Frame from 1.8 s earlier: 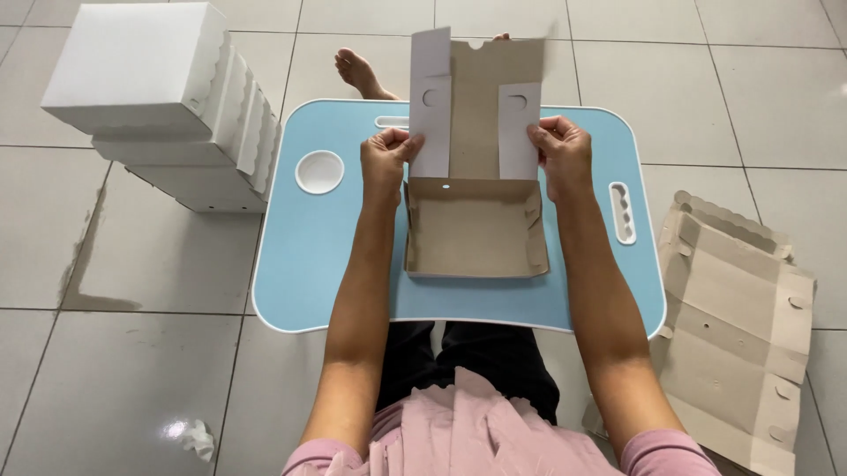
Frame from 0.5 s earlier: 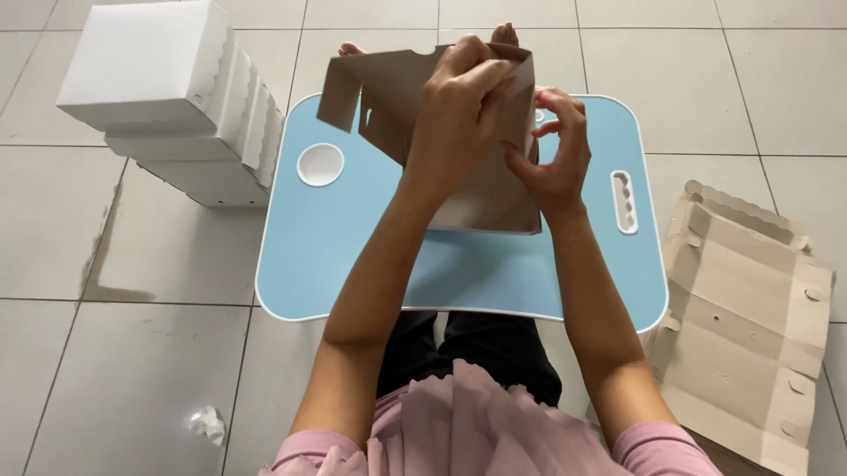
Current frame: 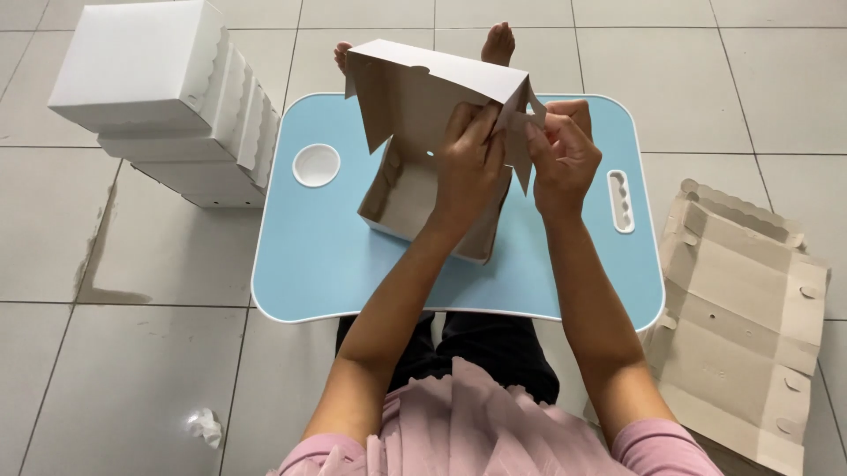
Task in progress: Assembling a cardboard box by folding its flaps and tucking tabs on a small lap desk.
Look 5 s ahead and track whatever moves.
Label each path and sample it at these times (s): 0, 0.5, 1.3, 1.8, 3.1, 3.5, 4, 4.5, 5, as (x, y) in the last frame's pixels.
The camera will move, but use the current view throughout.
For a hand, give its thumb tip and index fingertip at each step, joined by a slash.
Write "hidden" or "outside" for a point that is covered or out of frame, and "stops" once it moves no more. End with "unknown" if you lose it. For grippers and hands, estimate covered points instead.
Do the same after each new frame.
white cardboard box: (430, 148) (427, 148) (423, 153) (448, 155) (508, 159) (517, 151) (524, 153) (523, 153) (514, 153)
left hand: (496, 127)/(503, 104) (500, 132)/(496, 110) (493, 138)/(498, 118) (492, 159)/(506, 118) (455, 176)/(463, 157) (460, 151)/(458, 154) (461, 155)/(454, 155) (462, 161)/(453, 161) (451, 149)/(425, 92)
right hand: (530, 121)/(523, 125) (523, 125)/(518, 129) (515, 128)/(521, 125) (525, 132)/(549, 125) (509, 106)/(513, 116) (474, 149)/(477, 153) (481, 153)/(476, 158) (467, 157)/(462, 135) (577, 147)/(578, 138)

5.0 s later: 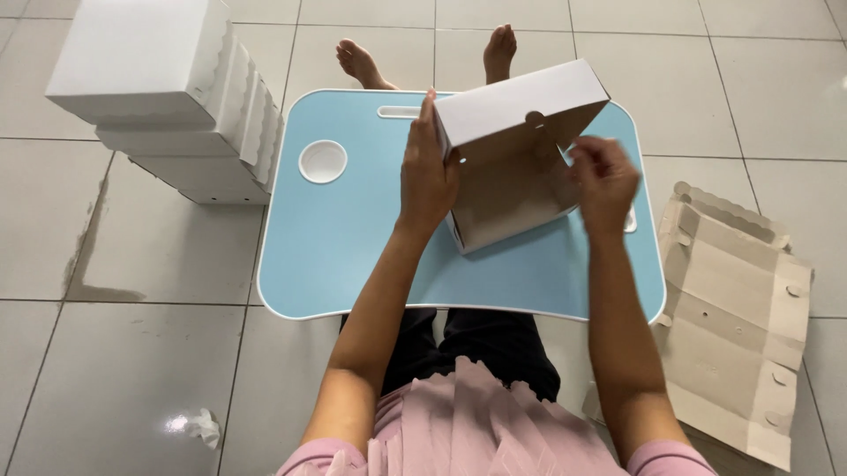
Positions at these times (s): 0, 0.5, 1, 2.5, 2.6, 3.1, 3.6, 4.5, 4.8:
white cardboard box: (516, 152) (479, 145) (473, 150) (474, 164) (474, 165) (469, 169) (468, 165) (442, 167) (314, 183)
left hand: (452, 147)/(429, 89) (398, 133)/(403, 103) (392, 135)/(399, 132) (426, 185)/(412, 144) (436, 196)/(422, 157) (430, 188)/(404, 148) (435, 193)/(416, 161) (394, 185)/(387, 178) (326, 214)/(310, 206)
right hand: (576, 147)/(577, 138) (538, 127)/(535, 142) (542, 132)/(542, 147) (557, 202)/(560, 171) (552, 214)/(560, 180) (552, 198)/(566, 165) (529, 203)/(539, 169) (508, 214)/(519, 177) (421, 209)/(424, 154)

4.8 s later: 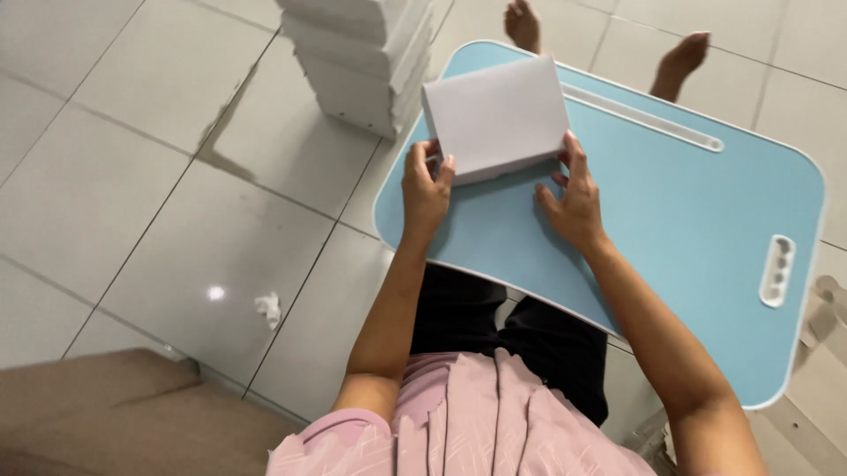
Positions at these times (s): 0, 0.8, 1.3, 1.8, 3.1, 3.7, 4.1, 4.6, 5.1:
white cardboard box: (498, 119) (327, 158) (333, 155) (315, 135) stops
flat die-cut cardboard box blank: (814, 397) (814, 397) (814, 397) (814, 397) (814, 397) (814, 397) (823, 432) (809, 429) (806, 432)
left hand: (453, 157)/(438, 145) (323, 185)/(299, 197) (337, 186)/(318, 190) (370, 144)/(359, 112) (608, 186)/(616, 148) (623, 187)/(631, 152) (622, 187)/(630, 151) (626, 187)/(634, 152) (628, 211)/(660, 189)
right hand: (541, 186)/(573, 132) (429, 169)/(414, 133) (429, 168)/(412, 140) (436, 175)/(438, 146) (675, 371)/(723, 366) (698, 386)/(720, 379) (718, 399)/(728, 382) (702, 405)/(711, 400) (699, 422)/(699, 391)

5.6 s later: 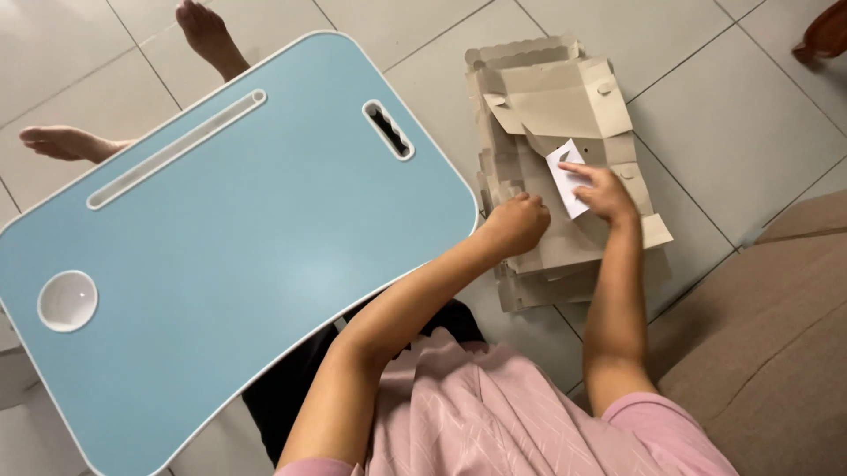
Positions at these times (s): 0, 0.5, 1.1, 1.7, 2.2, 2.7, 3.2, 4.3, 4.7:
flat die-cut cardboard box blank: (576, 159) (553, 100) (161, 251) (113, 304) (120, 276) (119, 278) (90, 291) (130, 267) (132, 266)
left hand: (538, 222)/(535, 220) (512, 92)/(544, 86) (175, 217)/(182, 197) (213, 313)/(176, 286) (228, 306)/(184, 274) (261, 371)/(239, 335) (203, 349)/(176, 330) (312, 334)/(259, 295) (267, 355)/(220, 324)
right hand: (576, 194)/(555, 165) (627, 164)/(599, 124) (214, 304)/(195, 280) (237, 245)/(227, 194) (289, 254)/(263, 201) (346, 303)/(318, 279) (319, 253)/(309, 246) (306, 351)/(279, 282) (351, 309)/(327, 240)

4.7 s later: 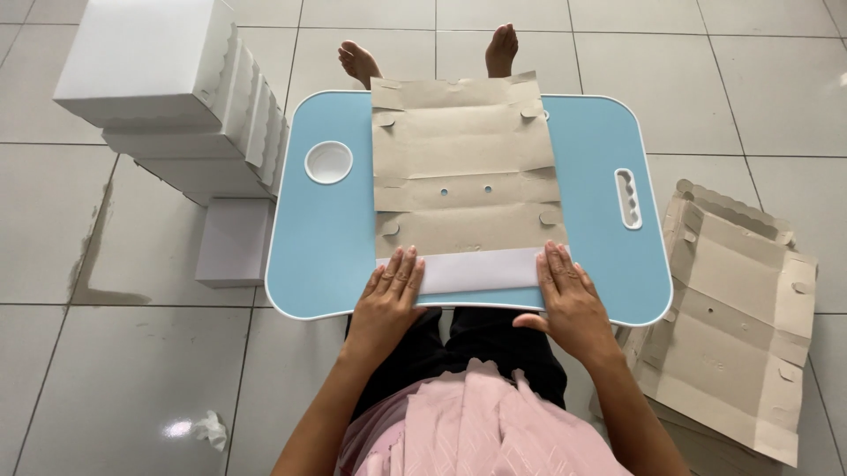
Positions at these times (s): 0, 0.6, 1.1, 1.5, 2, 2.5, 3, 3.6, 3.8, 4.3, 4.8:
flat die-cut cardboard box blank: (466, 188) (460, 182) (460, 180) (460, 177) (456, 177) (454, 174) (454, 189) stops
left hand: (422, 310)/(422, 263) (373, 242)/(374, 226) (380, 177)/(365, 147) (462, 208)/(463, 176) (488, 221)/(483, 183) (487, 219)/(482, 182) (486, 220)/(482, 183) (490, 181)/(479, 148) (473, 178)/(460, 144) (432, 170)/(415, 140) (430, 169)/(417, 138)
right hand: (513, 324)/(540, 259) (577, 235)/(576, 224) (543, 161)/(549, 145) (536, 173)/(546, 155) (478, 157)/(491, 131) (477, 117)/(489, 102) (487, 144)/(502, 154) (491, 147)/(490, 144) (492, 147)/(489, 142) (434, 164)/(434, 143) (492, 153)/(512, 131)

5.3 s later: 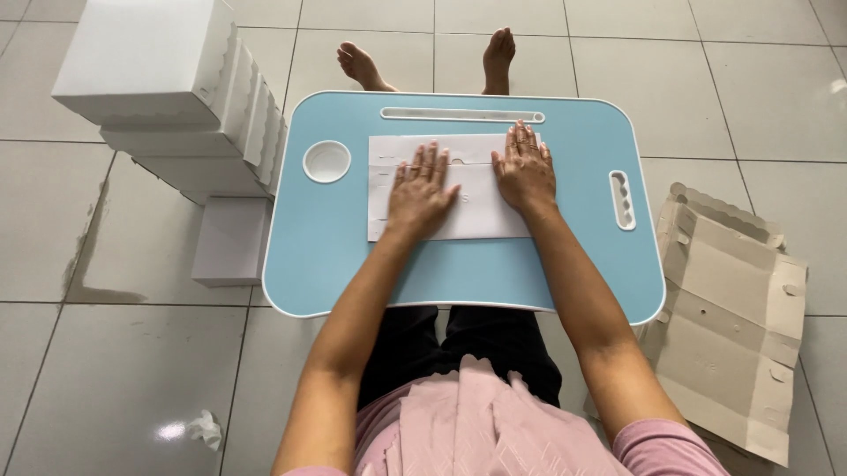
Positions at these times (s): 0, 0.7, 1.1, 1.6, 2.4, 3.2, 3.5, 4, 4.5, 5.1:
left hand: (459, 183)/(445, 151) (420, 189)/(404, 158) (420, 190)/(404, 158) (420, 190)/(404, 158) (474, 207)/(461, 169) (480, 173)/(464, 142) (435, 169)/(421, 141) (432, 168)/(418, 141) (437, 169)/(428, 139) (425, 159)/(421, 132)
right hand: (493, 153)/(512, 130) (427, 200)/(437, 167) (489, 197)/(501, 163) (443, 189)/(455, 152) (490, 167)/(498, 141) (490, 167)/(499, 142) (490, 167)/(489, 145) (440, 159)/(438, 137) (483, 152)/(489, 131) (479, 151)/(482, 130)

